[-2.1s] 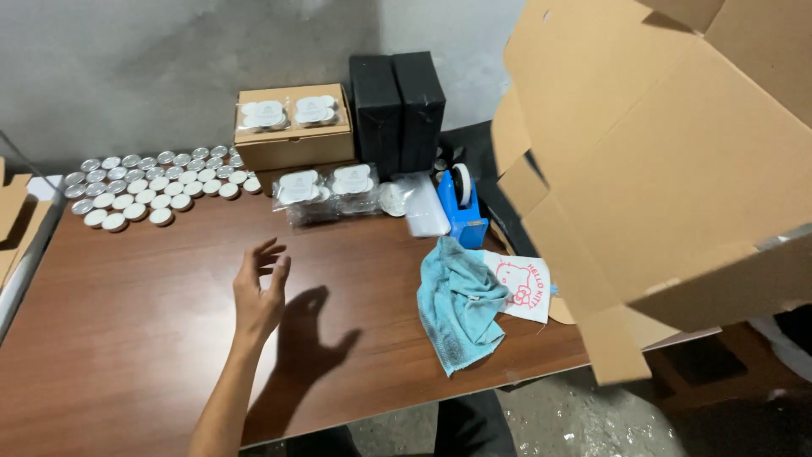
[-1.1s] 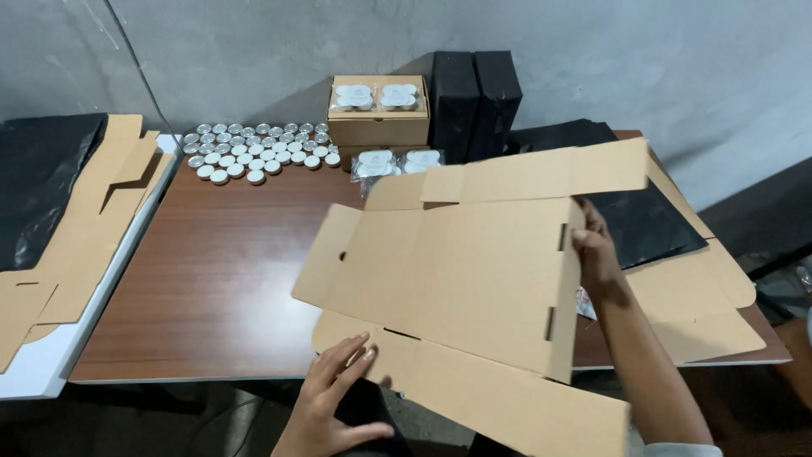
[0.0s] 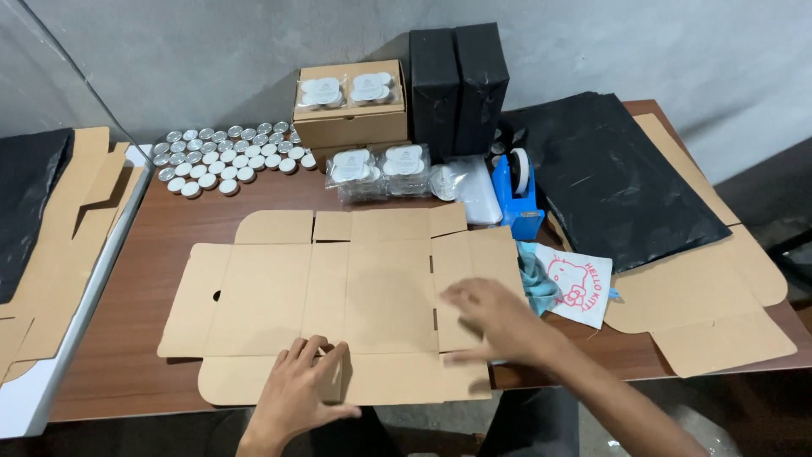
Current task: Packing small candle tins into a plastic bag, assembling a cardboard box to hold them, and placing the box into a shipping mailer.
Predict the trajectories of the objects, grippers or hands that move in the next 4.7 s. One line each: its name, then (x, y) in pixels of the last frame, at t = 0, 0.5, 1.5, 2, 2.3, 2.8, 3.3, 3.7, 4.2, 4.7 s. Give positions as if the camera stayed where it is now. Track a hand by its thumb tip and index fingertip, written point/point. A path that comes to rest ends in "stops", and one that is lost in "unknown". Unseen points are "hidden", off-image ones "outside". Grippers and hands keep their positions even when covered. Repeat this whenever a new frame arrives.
left hand: (364, 416)/(344, 349) (343, 337)/(341, 316) (402, 235)/(402, 209) (432, 228)/(426, 208) (445, 224)/(427, 205) (432, 224)/(449, 218) (399, 215)/(417, 207) (385, 200)/(385, 191) (408, 222)/(413, 204) (381, 208)/(391, 204)
right hand: (445, 363)/(437, 296) (446, 364)/(438, 362) (456, 341)/(448, 331) (457, 357)/(463, 357) (467, 360)/(464, 365) (441, 336)/(443, 338) (453, 339)/(460, 340) stops

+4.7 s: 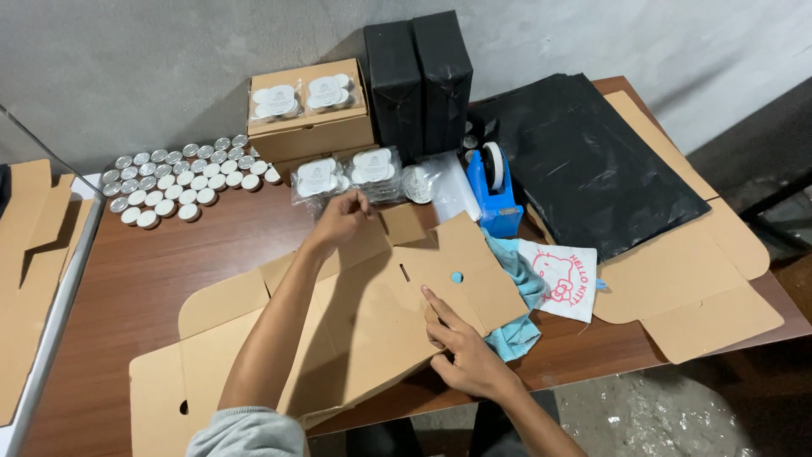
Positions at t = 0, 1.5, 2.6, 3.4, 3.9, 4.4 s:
brown folding cardboard box: (345, 328) (340, 328) (340, 316) (347, 311) (341, 311) (336, 303)
left hand: (357, 218)/(367, 214) (378, 248)/(380, 195) (403, 283)/(412, 261) (364, 283)/(374, 262) (305, 338)/(296, 305) (311, 332)/(307, 300)
right hand: (439, 354)/(451, 353) (448, 347)/(464, 332) (442, 359)/(451, 341) (449, 354)/(442, 320) (415, 197)/(420, 199) (404, 156)/(409, 156)

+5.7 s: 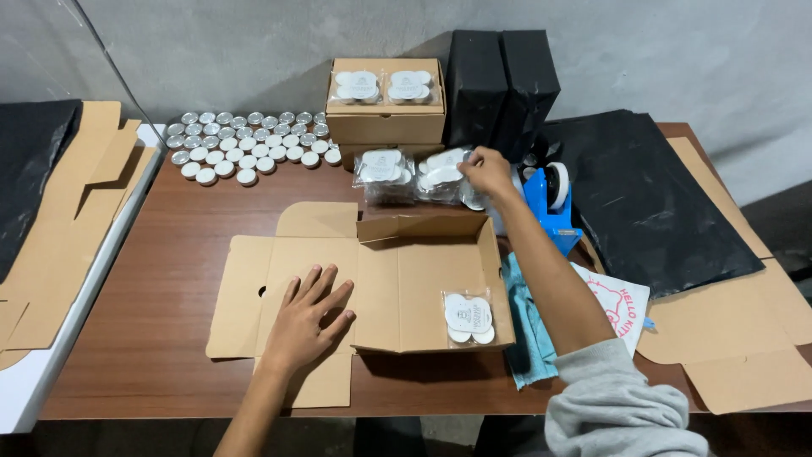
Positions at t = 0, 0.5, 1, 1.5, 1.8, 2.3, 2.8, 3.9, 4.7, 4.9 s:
bag of candle tins: (445, 166) (454, 273) stops
bag of candle tins: (382, 166) (382, 166) (382, 166) (382, 166) (381, 167) (414, 263) (425, 326) (422, 316) stops
bag of candle tins: hidden (438, 175) (438, 175) (438, 175) (438, 175) (438, 175) (438, 175) (452, 170) (418, 268) (417, 271)
right hand: (462, 166)/(467, 166) (460, 259)/(431, 249) (447, 317)/(434, 270) (395, 176)/(412, 181) (396, 168)/(400, 179) (430, 257)/(398, 235) (405, 333)/(410, 326) (462, 162)/(470, 161) (417, 257)/(400, 257) (392, 304)/(382, 284)

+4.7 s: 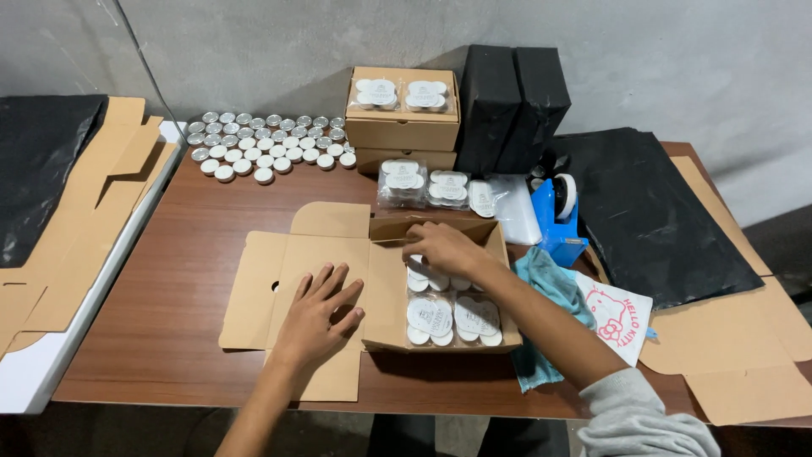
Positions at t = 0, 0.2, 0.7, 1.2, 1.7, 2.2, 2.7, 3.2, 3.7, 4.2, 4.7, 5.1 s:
bag of candle tins: (402, 175) (402, 175) (402, 175) (401, 175) (461, 250) (474, 314) (485, 314) stops
bag of candle tins: (447, 187) (447, 187) (447, 187) (447, 187) (447, 187) (447, 187) (447, 184) (455, 181) (468, 240) (470, 261) stops
bag of candle tins: hidden hidden hidden hidden (406, 177) (406, 177) (406, 177) (406, 177) (406, 177) (406, 177) (403, 178) (436, 176)
right hand: (424, 260)/(408, 260) (398, 305)/(389, 285) (396, 277)/(397, 264) (417, 179)/(423, 185) (474, 243)/(445, 216) (447, 325)/(456, 320) (451, 178)/(464, 178) (467, 173)/(471, 178) (469, 222)/(446, 214) (443, 284)/(445, 276) (411, 176)/(434, 195) (449, 174)/(455, 166)

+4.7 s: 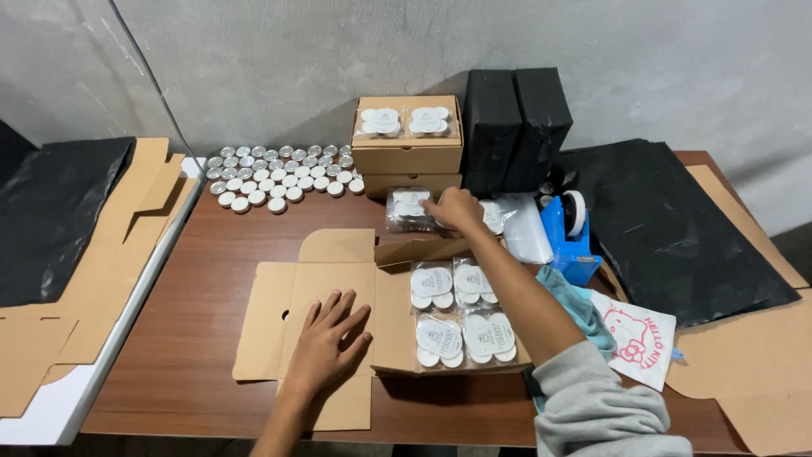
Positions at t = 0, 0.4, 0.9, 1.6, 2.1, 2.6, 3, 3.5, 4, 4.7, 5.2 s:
bag of candle tins: (410, 204) (440, 202) (442, 343) (442, 352) stops
bag of candle tins: hidden (411, 210) (411, 210) (411, 210) (408, 211) (428, 205) (426, 287) (440, 304) stops
right hand: (419, 201)/(442, 220) (455, 199)/(461, 190) (436, 328)/(426, 333) (407, 311)/(415, 302) (418, 211)/(424, 208) (441, 197)/(445, 198) (438, 269)/(413, 249) (410, 315)/(419, 307) (419, 347)/(422, 313) (451, 234)/(463, 210) (477, 196)/(472, 197)

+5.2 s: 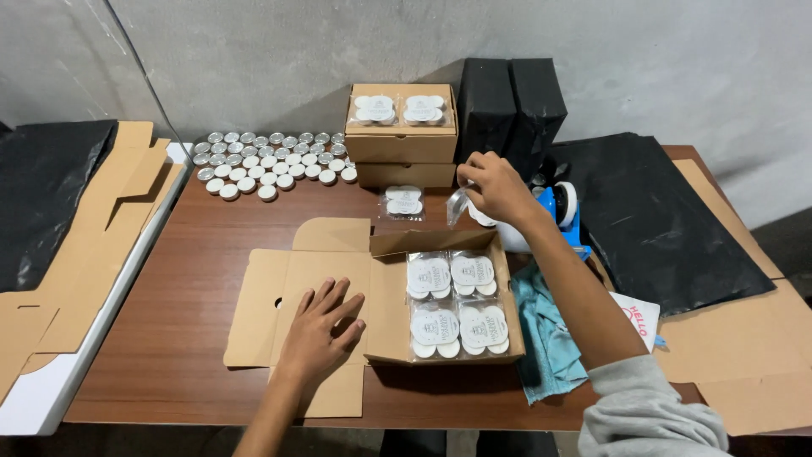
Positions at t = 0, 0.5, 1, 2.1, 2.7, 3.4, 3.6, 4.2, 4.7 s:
brown folding cardboard box: (391, 305) (391, 305) (391, 305) (391, 305) (384, 308) (398, 328) (406, 326) (410, 298) (435, 256)
bag of candle tins: (459, 206) (483, 324) (486, 331) stops
bag of candle tins: (403, 201) (403, 201) (403, 201) (470, 267) (500, 315) stops
left hand: (360, 322)/(363, 297) (365, 326)/(363, 298) (366, 325)/(364, 297) (359, 324)/(363, 297) (353, 341)/(360, 294) (413, 391)/(361, 367) (388, 376)/(370, 355) (352, 331)/(337, 323) (371, 262)/(370, 248)
right hand: (469, 186)/(464, 186) (468, 308)/(462, 311) (447, 314)/(430, 293) (476, 264)/(453, 257) (446, 257)/(444, 251) (444, 284)/(418, 278) (446, 260)/(434, 287) (464, 252)/(466, 244) (489, 234)/(475, 250)

